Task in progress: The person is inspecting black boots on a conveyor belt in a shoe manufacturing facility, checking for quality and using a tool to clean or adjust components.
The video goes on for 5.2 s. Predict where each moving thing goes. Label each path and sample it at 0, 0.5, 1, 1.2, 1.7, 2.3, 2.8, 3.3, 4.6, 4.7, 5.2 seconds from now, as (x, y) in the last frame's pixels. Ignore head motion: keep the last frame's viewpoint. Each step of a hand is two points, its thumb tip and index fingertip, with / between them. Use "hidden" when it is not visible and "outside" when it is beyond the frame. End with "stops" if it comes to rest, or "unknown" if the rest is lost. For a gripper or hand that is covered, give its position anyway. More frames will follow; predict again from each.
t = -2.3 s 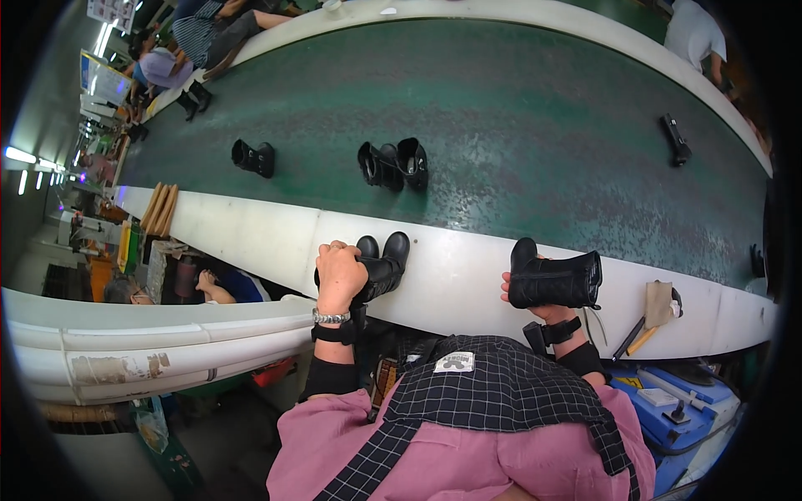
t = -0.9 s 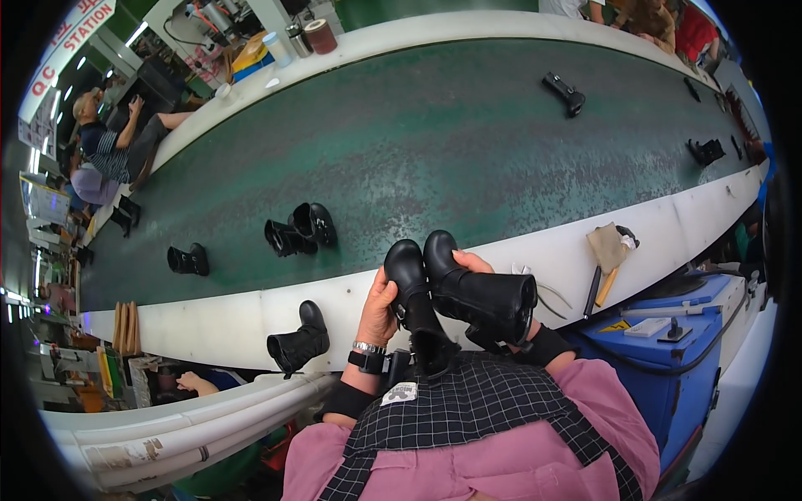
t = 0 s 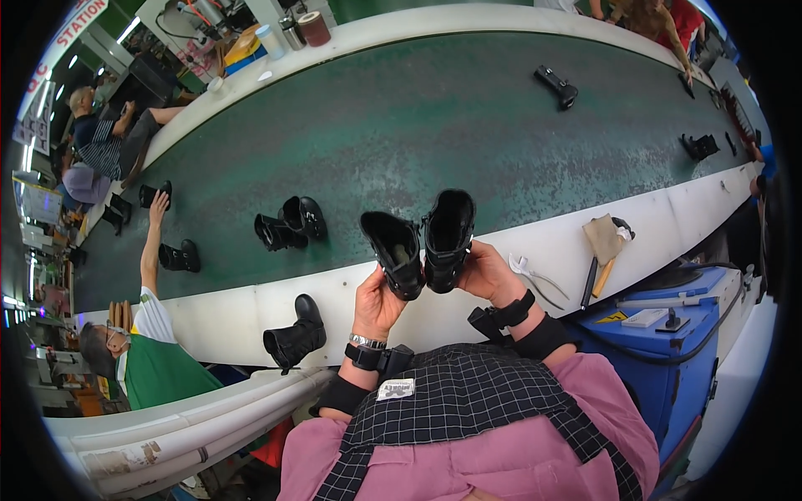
black buckled boot: (449, 238) (446, 207) (447, 211) (446, 212) (447, 212) (447, 212) (445, 214) (444, 213) (440, 269) (440, 268) (431, 264)
black buckled boot: (393, 253) (384, 223) (386, 223) (386, 225) (387, 225) (388, 224) (389, 225) (389, 224) (406, 264) (409, 262) (405, 254)
left hand: (380, 263)/(400, 249) (379, 259)/(387, 249) (381, 258)/(389, 248) (381, 259)/(389, 249) (382, 258)/(389, 248) (383, 256)/(390, 248) (385, 260)/(390, 251) (387, 259)/(389, 247) (409, 272)/(390, 255) (415, 280)/(392, 260) (415, 276)/(400, 275)
right hand: (458, 237)/(437, 242) (470, 235)/(455, 232) (469, 237)/(456, 236) (468, 239)/(454, 237) (469, 238)/(455, 236) (468, 237)/(457, 236) (467, 241)/(454, 237) (466, 240)/(450, 234) (456, 251)/(437, 259) (453, 253)/(434, 262) (445, 258)/(434, 257)

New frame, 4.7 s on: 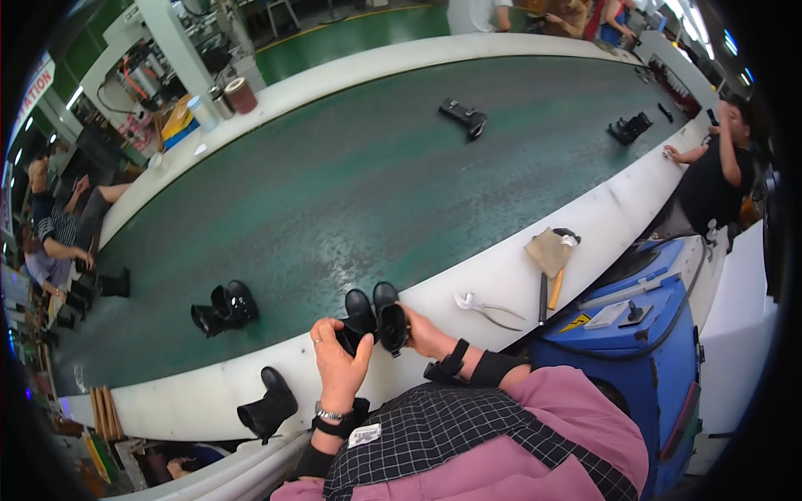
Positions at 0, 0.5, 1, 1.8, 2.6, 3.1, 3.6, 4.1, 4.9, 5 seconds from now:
black buckled boot: (391, 318) (381, 317) (311, 289) (271, 295) stops
black buckled boot: (356, 322) (353, 314) (284, 293) (251, 306) stops
black buckled boot: (465, 118) (465, 118) (465, 118) (465, 118) (452, 111) (419, 133) (353, 253) (337, 310) (338, 322) (339, 322)
left hand: (365, 338)/(339, 323) (366, 333)/(352, 334) (285, 295)/(281, 294) (347, 326)/(344, 323) (341, 331)/(336, 331) (342, 332)/(338, 331) (370, 308)/(354, 274) (371, 338)/(344, 319) (374, 358)/(350, 332) (374, 358)/(350, 332)
right hand: (400, 303)/(383, 314) (393, 309)/(384, 308) (418, 304)/(411, 307) (468, 167)/(467, 170) (461, 134)/(488, 136) (442, 160)/(444, 163) (409, 249)/(398, 273) (369, 283)/(353, 304) (363, 297)/(351, 320) (363, 297)/(351, 320)

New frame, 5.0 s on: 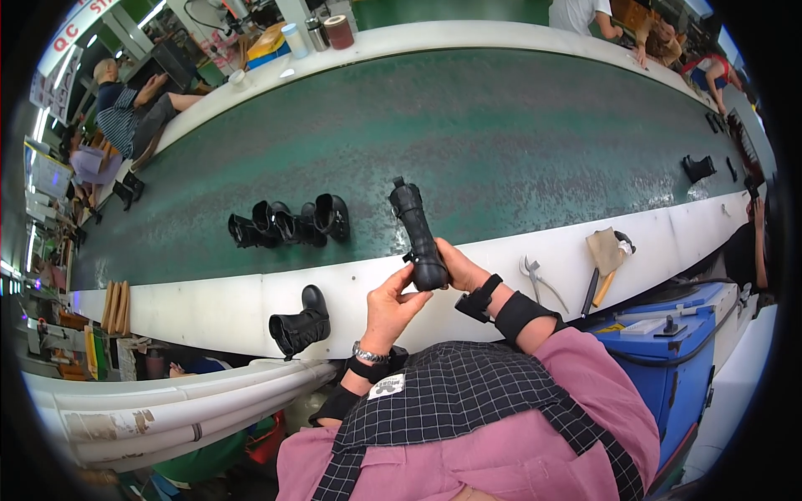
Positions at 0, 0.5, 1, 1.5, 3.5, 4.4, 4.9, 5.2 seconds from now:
black buckled boot: (419, 237) (413, 246) (383, 285) (363, 297) hidden hidden hidden hidden
left hand: (427, 295)/(411, 264) (429, 294)/(408, 271) (394, 294)/(385, 282) (372, 316)/(355, 301) (310, 313)/(287, 313) (337, 288)/(317, 273) (373, 269)/(358, 264) (381, 273)/(367, 265)
right hand: (431, 235)/(413, 255) (424, 241)/(408, 253) (407, 265)/(398, 277) (426, 267)/(423, 273) (407, 266)/(407, 272) (418, 267)/(430, 268) (466, 270)/(466, 270) (475, 284)/(477, 273)

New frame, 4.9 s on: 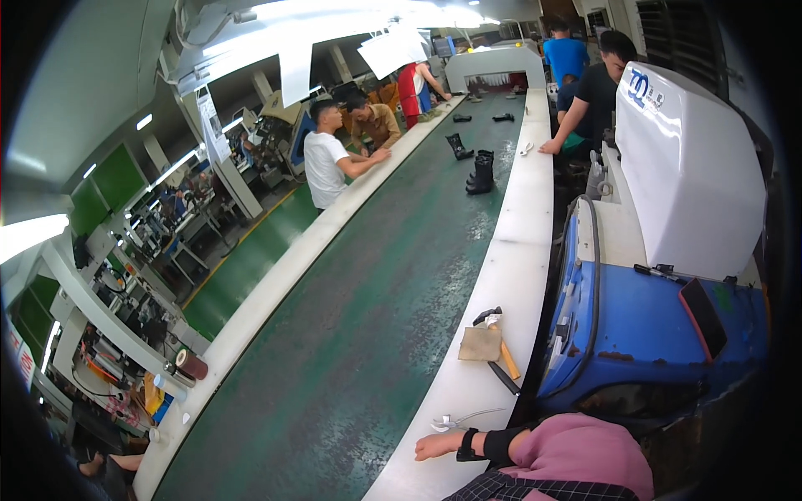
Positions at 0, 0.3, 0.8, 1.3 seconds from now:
right hand: (417, 460)/(420, 456) (433, 459)/(430, 449) stops

